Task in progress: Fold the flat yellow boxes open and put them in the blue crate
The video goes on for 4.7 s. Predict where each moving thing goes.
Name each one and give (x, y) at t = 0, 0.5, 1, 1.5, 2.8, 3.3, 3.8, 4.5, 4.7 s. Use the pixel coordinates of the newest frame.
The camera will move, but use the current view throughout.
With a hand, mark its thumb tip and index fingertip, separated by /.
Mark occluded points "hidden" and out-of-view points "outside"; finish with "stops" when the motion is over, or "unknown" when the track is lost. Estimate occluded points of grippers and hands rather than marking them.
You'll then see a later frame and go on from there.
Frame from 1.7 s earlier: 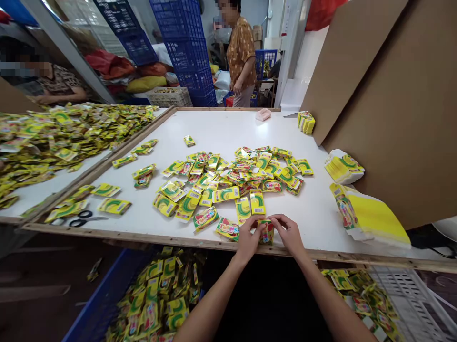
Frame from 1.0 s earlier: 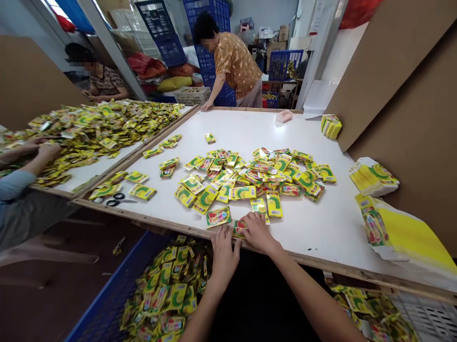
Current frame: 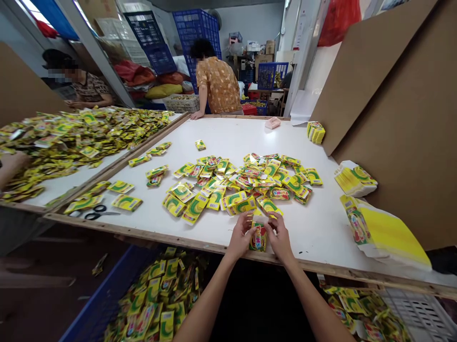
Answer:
yellow printed box: (257, 215) (257, 215) (257, 215) (257, 215) (266, 236) (263, 237) stops
left hand: (258, 227)/(256, 216) (258, 224)/(258, 222) (257, 221)/(258, 221) (259, 225)/(259, 224) (262, 232)/(263, 220) (259, 229)/(261, 220) (261, 223)/(261, 223) stops
right hand: (266, 224)/(264, 216) (263, 224)/(260, 222) (262, 221)/(261, 224) (262, 226)/(259, 225) (273, 227)/(270, 225) (267, 225)/(264, 220) (266, 222)/(264, 221) (268, 225)/(266, 223) (268, 224)/(266, 225)

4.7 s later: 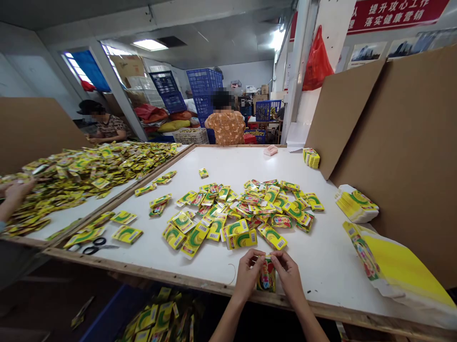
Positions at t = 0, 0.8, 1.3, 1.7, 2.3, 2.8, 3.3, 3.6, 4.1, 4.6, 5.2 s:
yellow printed box: (266, 274) (231, 277) (245, 283) (240, 279) (163, 305) hidden hidden hidden hidden hidden hidden
yellow printed box: (272, 237) (272, 237) (272, 237) (272, 237) (272, 237) (260, 263) (268, 272) (268, 271) (269, 272) (268, 273) hidden
left hand: (265, 256)/(266, 257) (234, 272)/(231, 261) (246, 281)/(236, 259) (243, 282)/(235, 265) (171, 307)/(154, 288) (253, 269)/(246, 251) (270, 270)/(267, 259) (271, 268)/(264, 248) (269, 257)/(268, 255) (272, 267)/(268, 256) (229, 257)/(223, 240)
right hand: (272, 257)/(270, 257) (275, 262)/(272, 258) (256, 274)/(253, 266) (256, 277)/(255, 267) (272, 242)/(275, 232) (270, 261)/(263, 262) (270, 261)/(268, 264) (271, 260)/(272, 247) (272, 256)/(271, 257) (272, 262)/(270, 255) (265, 264)/(263, 262)

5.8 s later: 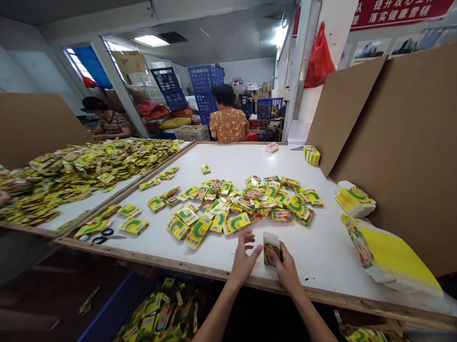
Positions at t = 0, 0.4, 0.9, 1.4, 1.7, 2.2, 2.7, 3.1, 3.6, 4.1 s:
yellow printed box: (271, 251) (269, 263) (273, 262) (275, 262) (275, 260) (203, 276) hidden hidden hidden hidden
yellow printed box: (236, 223) (236, 223) (236, 223) (236, 223) (236, 223) (239, 223) (248, 251) (261, 260) stops
left hand: (261, 245)/(252, 234) (266, 258)/(269, 245) (270, 249)/(271, 247) (273, 244)/(273, 244) (274, 247)/(275, 246) (201, 266)/(201, 261) (247, 253)/(240, 238) (261, 256)/(261, 247) (261, 248)/(260, 245) (261, 251)/(262, 248)
right hand: (270, 251)/(268, 243) (274, 251)/(271, 248) (276, 249)/(273, 248) (278, 242)/(277, 245) (279, 246)/(278, 249) (251, 235)/(242, 226) (255, 248)/(258, 235) (267, 249)/(263, 249) (265, 247)/(263, 246) (266, 247)/(264, 250)

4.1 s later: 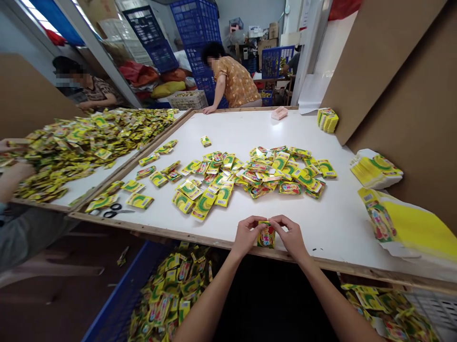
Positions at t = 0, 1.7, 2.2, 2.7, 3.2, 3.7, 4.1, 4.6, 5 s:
yellow printed box: hidden hidden hidden (267, 219) (278, 219) (290, 219) (297, 236) (300, 234) (301, 234)
yellow printed box: hidden (229, 212) (229, 212) (229, 212) (233, 207) (248, 208) stops
yellow printed box: hidden (217, 224) (217, 224) (217, 224) (222, 211) (239, 219) stops
yellow printed box: hidden (202, 173) (171, 177) (178, 186) stops
left hand: (267, 224)/(268, 221) (223, 191)/(224, 181) (201, 162)/(199, 158) (238, 173)/(238, 168) (239, 212)/(222, 199) (289, 227)/(277, 204) (295, 239)/(298, 223) (300, 226)/(303, 221) (300, 222)/(301, 221)

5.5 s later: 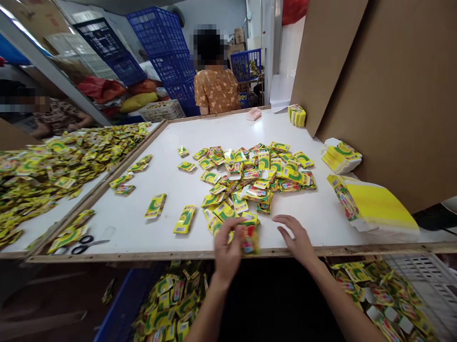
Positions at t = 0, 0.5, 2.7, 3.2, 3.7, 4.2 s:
yellow printed box: (256, 193) (256, 193) (257, 202) (267, 214) (277, 233) (279, 235)
left hand: (240, 227)/(244, 222) (215, 251)/(212, 236) unknown
right hand: (280, 228)/(271, 221) (254, 232)/(249, 224) (256, 211)/(261, 199) (270, 234)/(277, 215) (285, 223)/(280, 220) (284, 221)/(281, 221)

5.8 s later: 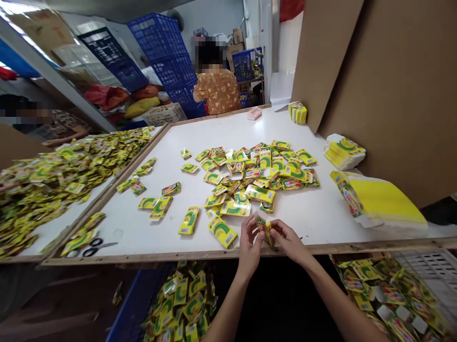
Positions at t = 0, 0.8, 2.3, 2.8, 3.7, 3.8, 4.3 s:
yellow printed box: (265, 231) (278, 231) (266, 237) (176, 271) hidden hidden hidden
yellow printed box: (236, 208) (236, 208) (236, 208) (236, 208) (262, 222) (263, 222) (267, 221)
left hand: (260, 231)/(252, 217) (274, 221)/(273, 215) (267, 230)/(269, 225) (174, 257)/(176, 252) (263, 222)/(260, 217) (261, 220)/(260, 220) (258, 219)/(259, 216)
right hand: (272, 228)/(269, 226) (279, 221)/(274, 221) (271, 228)/(269, 229) (256, 217)/(242, 208) (270, 220)/(268, 215) (266, 220)/(264, 217) (263, 218)/(260, 217)

